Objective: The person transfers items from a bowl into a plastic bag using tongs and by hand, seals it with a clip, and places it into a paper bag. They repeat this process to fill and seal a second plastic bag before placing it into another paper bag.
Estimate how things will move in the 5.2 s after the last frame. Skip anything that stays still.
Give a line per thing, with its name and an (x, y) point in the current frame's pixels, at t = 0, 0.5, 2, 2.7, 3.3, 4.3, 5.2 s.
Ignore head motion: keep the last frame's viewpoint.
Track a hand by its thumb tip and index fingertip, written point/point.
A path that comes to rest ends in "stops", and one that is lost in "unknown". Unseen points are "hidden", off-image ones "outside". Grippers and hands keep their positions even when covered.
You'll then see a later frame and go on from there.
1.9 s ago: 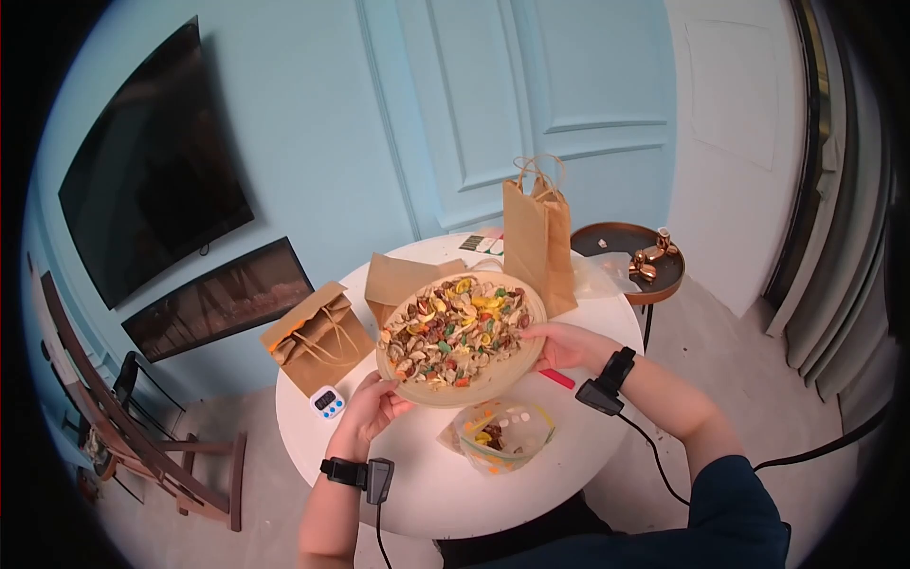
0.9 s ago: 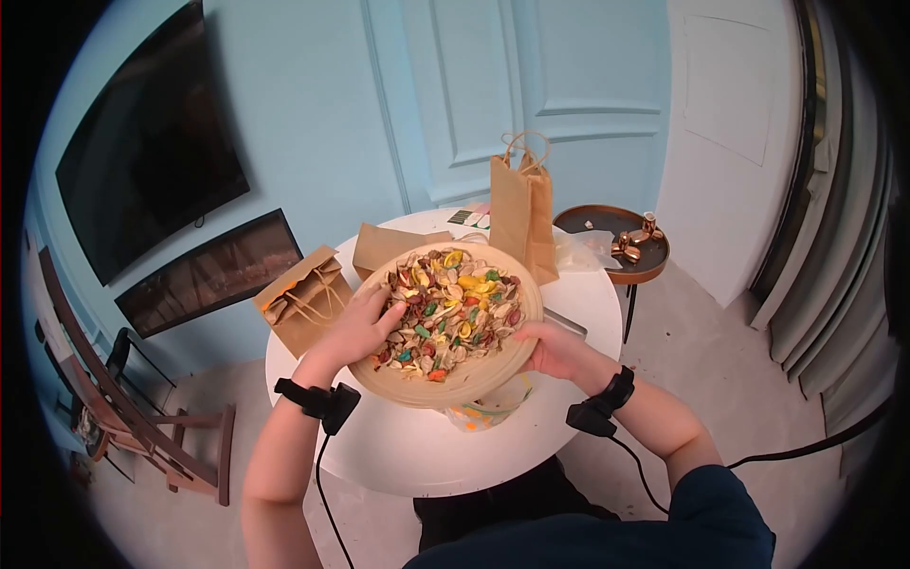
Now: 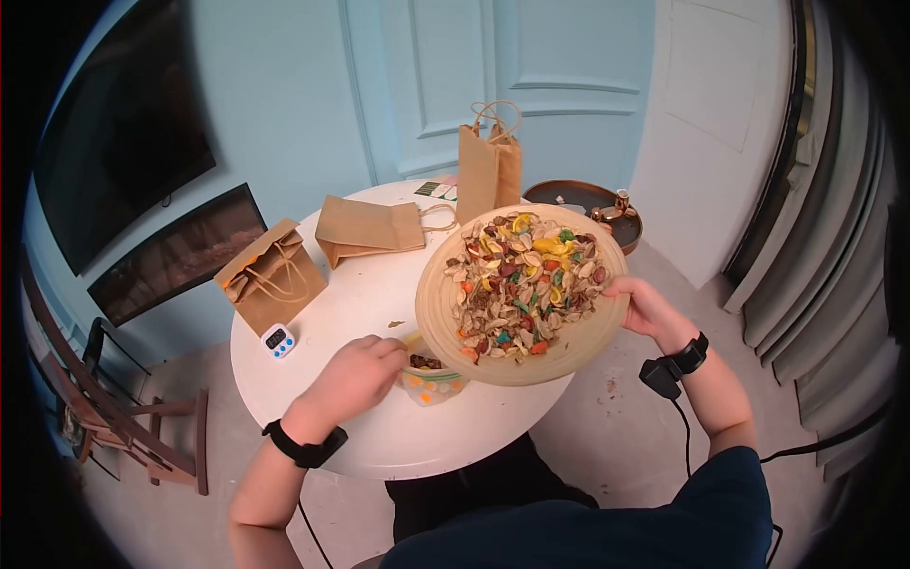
wooden bowl of potpourri: (522, 294) (518, 303) (511, 317) (511, 321) stops
clear plastic bag with orange dots: (429, 376) (417, 387) (411, 396) stops
left hand: (394, 375)/(402, 368) (392, 387)/(404, 382) (392, 350)/(418, 337) (398, 363)/(425, 361) (417, 349)/(441, 337) (381, 341)/(412, 332) (398, 356)/(424, 355)
right hand: (607, 288)/(584, 279) (601, 284)/(580, 273) (588, 287)/(569, 281) (587, 288)/(568, 282) (588, 289)/(568, 284) (588, 295)/(569, 286) (589, 297)/(570, 286)

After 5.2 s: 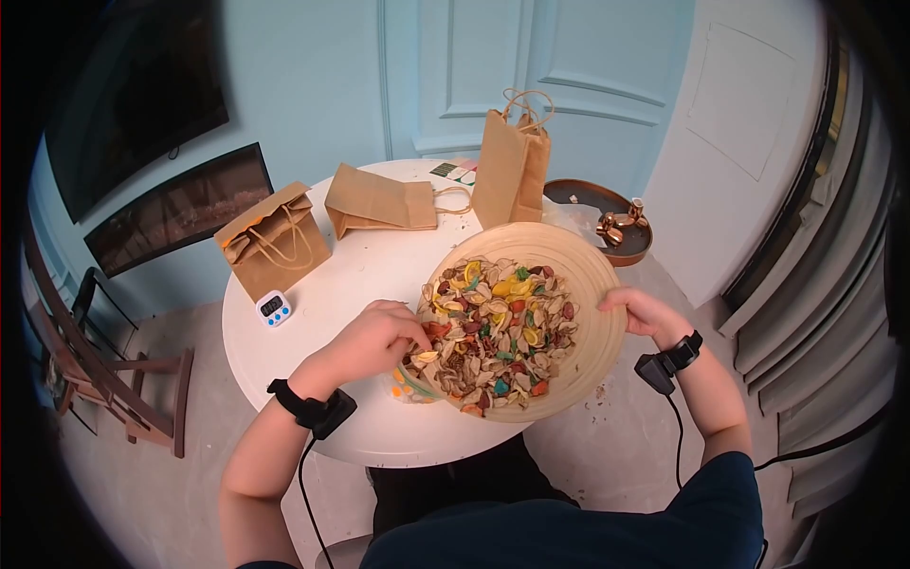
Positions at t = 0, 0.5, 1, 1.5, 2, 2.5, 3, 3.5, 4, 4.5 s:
wooden bowl of potpourri: (519, 321) (519, 322) (519, 322) (520, 320) (489, 310) (460, 298) (411, 228) (391, 229) (400, 225) (391, 239)
left hand: (399, 341)/(427, 343) (401, 342)/(427, 342) (391, 351)/(415, 357) (383, 340)/(403, 341) (365, 300)/(366, 291) (328, 287)/(346, 282) (294, 255)/(314, 250) (295, 264)/(315, 260) (301, 274)/(320, 271) (309, 290)/(328, 290)
right hand: (601, 304)/(581, 290) (601, 304)/(581, 291) (602, 305)/(582, 291) (606, 306)/(583, 292) (578, 316)/(553, 301) (537, 269)/(510, 266) (429, 289)/(422, 282) (407, 308)/(399, 303) (439, 298)/(433, 295) (488, 232)/(487, 225)

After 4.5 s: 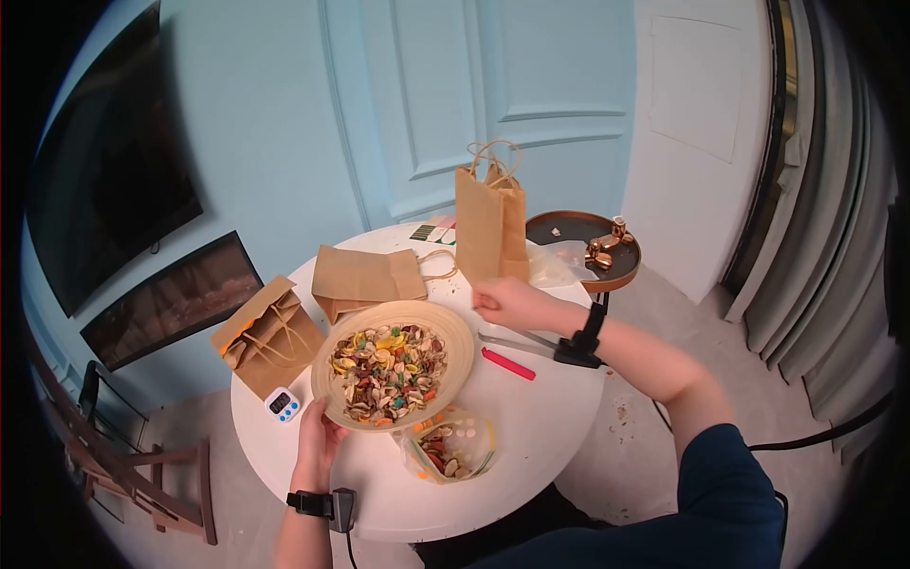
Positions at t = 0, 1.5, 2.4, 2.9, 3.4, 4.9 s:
wooden bowl of potpourri: (392, 366) (399, 368) (402, 367) (408, 400) stops
clear plastic bag with orange dots: (451, 445) (451, 445) (435, 432) (446, 420) (427, 431) (417, 452)
left hand: (320, 398)/(338, 394) (337, 399)/(353, 394) (351, 408)/(360, 403) (345, 435)/(334, 411) (372, 473)/(360, 462) (364, 474)/(367, 470)
right hand: (482, 319)/(479, 312) (443, 319)/(444, 313) (503, 455)/(495, 449) (498, 430)/(492, 423) (511, 426)/(512, 413) (476, 427)/(465, 424)

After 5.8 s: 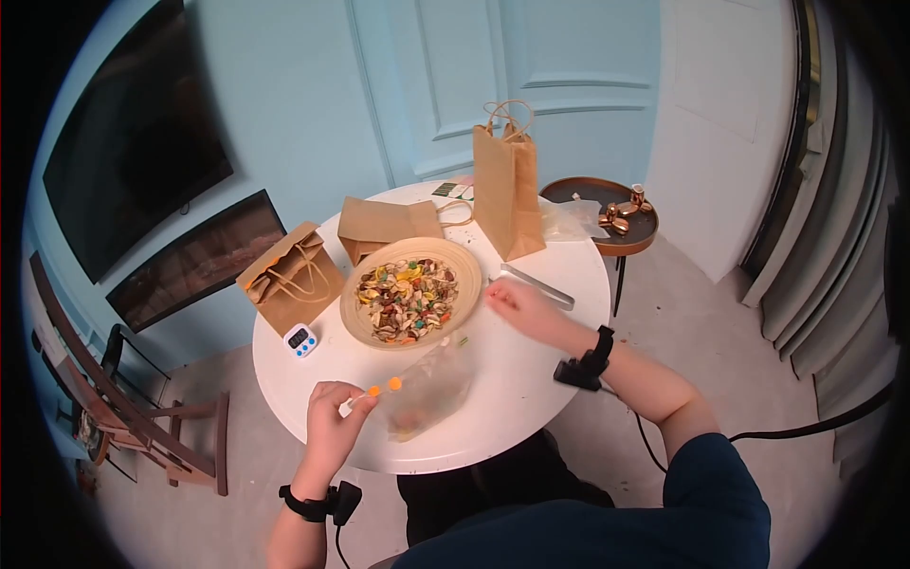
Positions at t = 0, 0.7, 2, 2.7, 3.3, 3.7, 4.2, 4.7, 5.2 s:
clear plastic bag with orange dots: (424, 388) (417, 392) (407, 421) (411, 412) (414, 410) (413, 407) (410, 410) (414, 412) (418, 415)
red sealing clip: hidden (492, 307) (430, 388) (429, 363) (428, 359) (423, 361) (407, 363) (411, 371) (409, 373)
left hand: (374, 403)/(365, 399) (365, 402)/(364, 408) (395, 394)/(397, 408) (384, 390)/(397, 402) (391, 407)/(406, 389) (391, 398)/(405, 389) (387, 370)/(384, 358) (386, 374)/(398, 365) (382, 375)/(399, 366)
right hand: (491, 309)/(492, 305) (509, 307)/(505, 298) (443, 401)/(431, 383) (453, 375)/(453, 385) (448, 368)/(446, 371) (434, 364)/(424, 344) (423, 369)/(414, 354) (425, 375)/(415, 364) (425, 375)/(426, 369)

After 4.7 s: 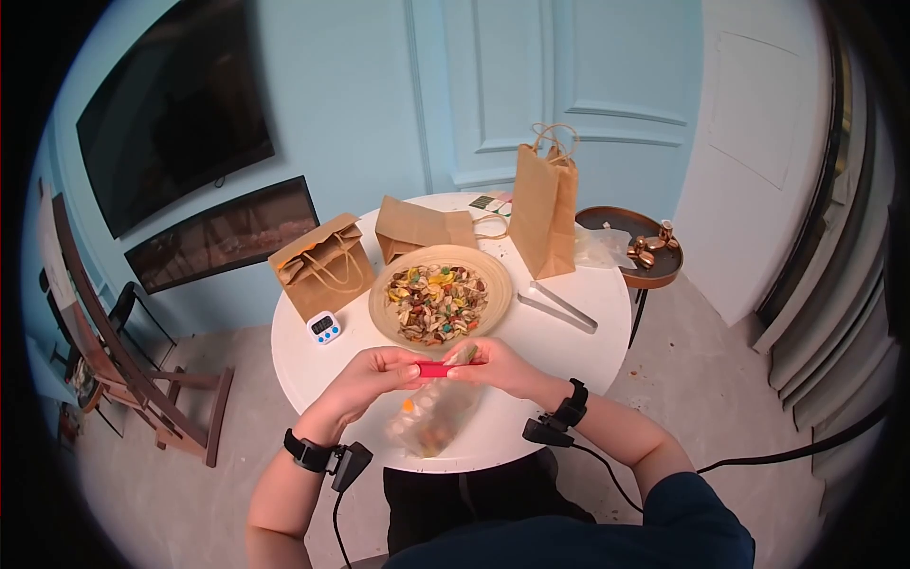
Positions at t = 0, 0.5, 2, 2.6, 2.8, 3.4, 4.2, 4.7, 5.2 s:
clear plastic bag with orange dots: (437, 410) (440, 412) (480, 365) (539, 343) (547, 342) (550, 347) (598, 291) (657, 122) (457, 265)
red sealing clip: (438, 370) (436, 372) (489, 325) (560, 325) (567, 329) (571, 335) (649, 277) outside (558, 104)
brown paper bag with handles: (424, 228) (424, 228) (424, 228) (424, 228) (424, 228) (413, 218) (438, 173) (445, 284) (465, 468)
left hand: (416, 368)/(428, 362) (412, 369)/(429, 364) (407, 349)/(416, 330) (469, 238)/(472, 235) (475, 246)/(476, 246) (457, 236)/(455, 234) (390, 147)/(393, 144) (384, 318)/(379, 201) (394, 482)/(403, 342)
right hand: (452, 375)/(443, 363) (453, 375)/(454, 369) (500, 351)/(498, 328) (570, 339)/(571, 326) (577, 343)/(576, 330) (581, 349)/(578, 337) (649, 293)/(658, 272) (773, 20)/outside (560, 134)/(575, 105)

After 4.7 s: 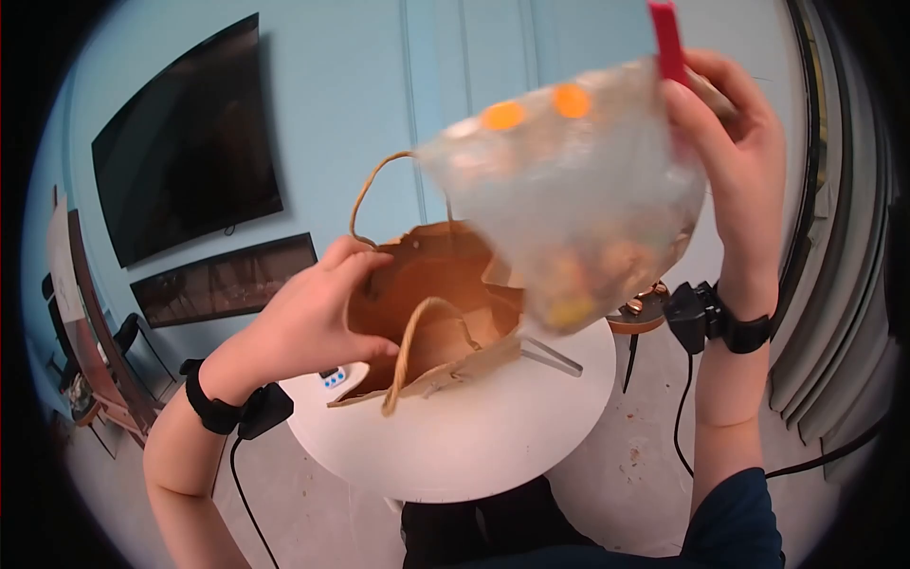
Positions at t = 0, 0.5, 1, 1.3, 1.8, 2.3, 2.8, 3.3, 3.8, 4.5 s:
clear plastic bag with orange dots: (572, 199) (441, 306) (537, 233) (525, 282) (550, 323) (525, 345) (433, 413) (393, 453) (456, 432) hidden
red sealing clip: (668, 51) (505, 193) (595, 159) (598, 189) (642, 257) (594, 267) (480, 357) (448, 388) (461, 404) hidden
brown paper bag with handles: (434, 320) (447, 454) (456, 442) (454, 443) (429, 434) (425, 437) (445, 474) (424, 478) (451, 433) (465, 412)
left hand: (389, 348)/(386, 261) (393, 480)/(403, 368) (413, 484)/(413, 383) (413, 477)/(412, 376) (400, 467)/(397, 372) (404, 474)/(401, 376) (384, 462)/(404, 390) (372, 440)/(401, 393) (351, 401)/(397, 375) (388, 438)/(373, 416)
right hand: (663, 96)/(658, 72) (507, 214)/(517, 193) (595, 177)/(610, 164) (602, 208)/(614, 190) (641, 273)/(654, 257) (601, 280)/(609, 257) (503, 370)/(483, 345) (464, 409)/(452, 388) (515, 435)/(498, 408) (475, 366)/(477, 351)

